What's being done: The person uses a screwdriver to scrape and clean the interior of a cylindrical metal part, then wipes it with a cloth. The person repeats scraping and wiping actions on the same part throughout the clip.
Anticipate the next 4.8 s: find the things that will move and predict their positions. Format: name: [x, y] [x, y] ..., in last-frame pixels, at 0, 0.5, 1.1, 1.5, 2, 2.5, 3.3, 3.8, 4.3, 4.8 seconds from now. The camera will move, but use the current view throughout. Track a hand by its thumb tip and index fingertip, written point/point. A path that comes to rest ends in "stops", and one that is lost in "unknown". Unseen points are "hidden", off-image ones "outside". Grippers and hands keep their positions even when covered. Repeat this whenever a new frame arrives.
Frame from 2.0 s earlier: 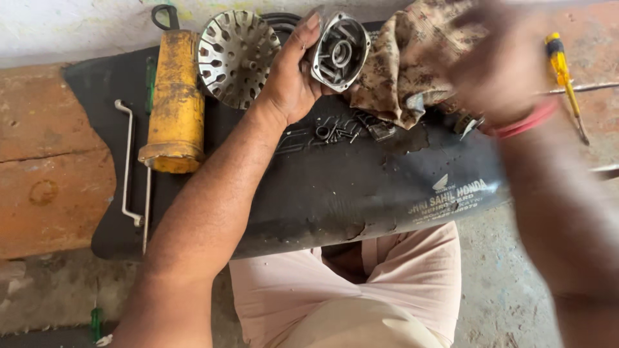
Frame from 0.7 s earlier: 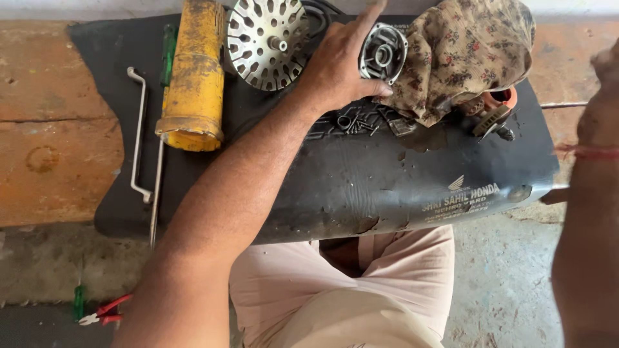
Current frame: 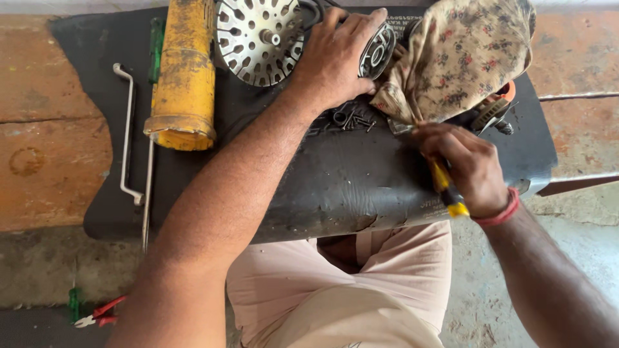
round metal gear housing: [375, 50] [369, 48] [373, 55] [373, 53] [376, 53] [375, 54] [373, 55] [360, 62] stops
yellow and black screwdriver: [440, 174] [513, 90] [421, 109] [418, 108] [414, 108] [427, 99] [432, 101] [444, 100] [450, 80] [427, 110]
beige floral cloth: [458, 58] [461, 43] [465, 55] stops
left hand: [368, 87]/[378, 10] [365, 88]/[375, 11] [367, 88]/[381, 16] [368, 85]/[382, 15] [371, 86]/[381, 17] [368, 87]/[383, 15] [367, 88]/[381, 17] [346, 101]/[366, 23] [347, 97]/[370, 27] [351, 98]/[368, 32]
right hand: [427, 150]/[431, 149] [462, 75]/[475, 60] [405, 87]/[406, 82] [400, 81]/[404, 80] [396, 80]/[405, 83] [401, 74]/[407, 77] [402, 75]/[412, 84] [416, 79]/[423, 83] [411, 66]/[420, 73] [399, 81]/[410, 87]

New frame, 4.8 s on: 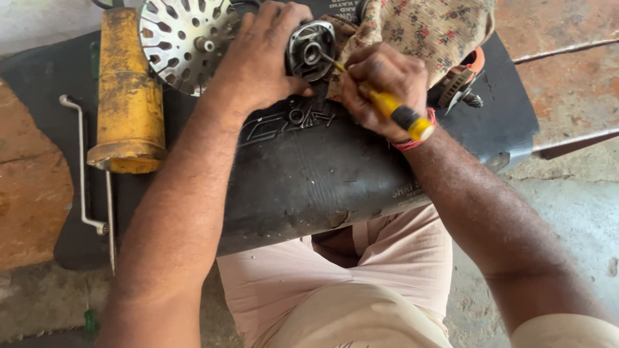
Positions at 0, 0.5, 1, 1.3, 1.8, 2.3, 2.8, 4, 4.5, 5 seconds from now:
round metal gear housing: [311, 51] [307, 57] [308, 56] [308, 58] [320, 77] [309, 46] [310, 47] [307, 42] [305, 39] [306, 35]
yellow and black screwdriver: [380, 99] [384, 70] [380, 80] [445, 73] [450, 68] [392, 111] [366, 88] [389, 44] [422, 35] [394, 167]
beige floral cloth: [426, 34] [426, 34] [426, 34] [393, 43] [394, 46] [426, 23] [426, 23] [426, 23] [426, 23] [415, 40]
left hand: [308, 92]/[309, 20] [297, 92]/[301, 27] [298, 90]/[303, 27] [311, 96]/[309, 38] [320, 126]/[330, 28] [320, 81]/[313, 2] [320, 80]/[314, 9] [318, 79]/[311, 4] [320, 78]/[305, 2] [321, 74]/outside
right hand: [347, 70]/[358, 76] [337, 65]/[349, 65] [342, 73]/[349, 68] [408, 37]/[416, 36] [414, 26]/[420, 25] [356, 73]/[364, 78] [328, 72]/[339, 66] [352, 41]/[359, 37] [409, 25]/[403, 25] [379, 145]/[369, 127]

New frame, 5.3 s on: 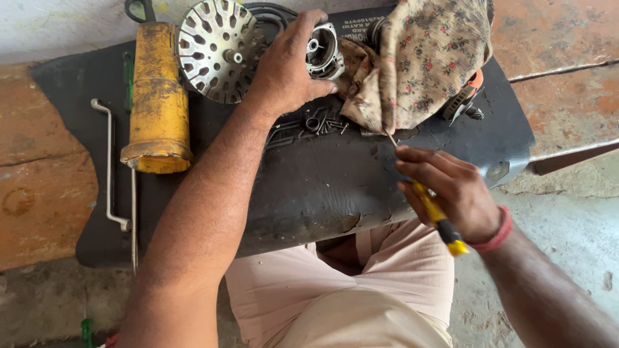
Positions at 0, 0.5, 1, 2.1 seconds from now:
round metal gear housing: [321, 51] [324, 54] [324, 56] [331, 62]
yellow and black screwdriver: [427, 200] [397, 107] [398, 64] [395, 82]
beige floral cloth: [424, 62] [427, 43] stops
right hand: [402, 180]/[403, 170] [359, 89]/[366, 81] [349, 60]/[357, 58] [354, 60]/[365, 67]

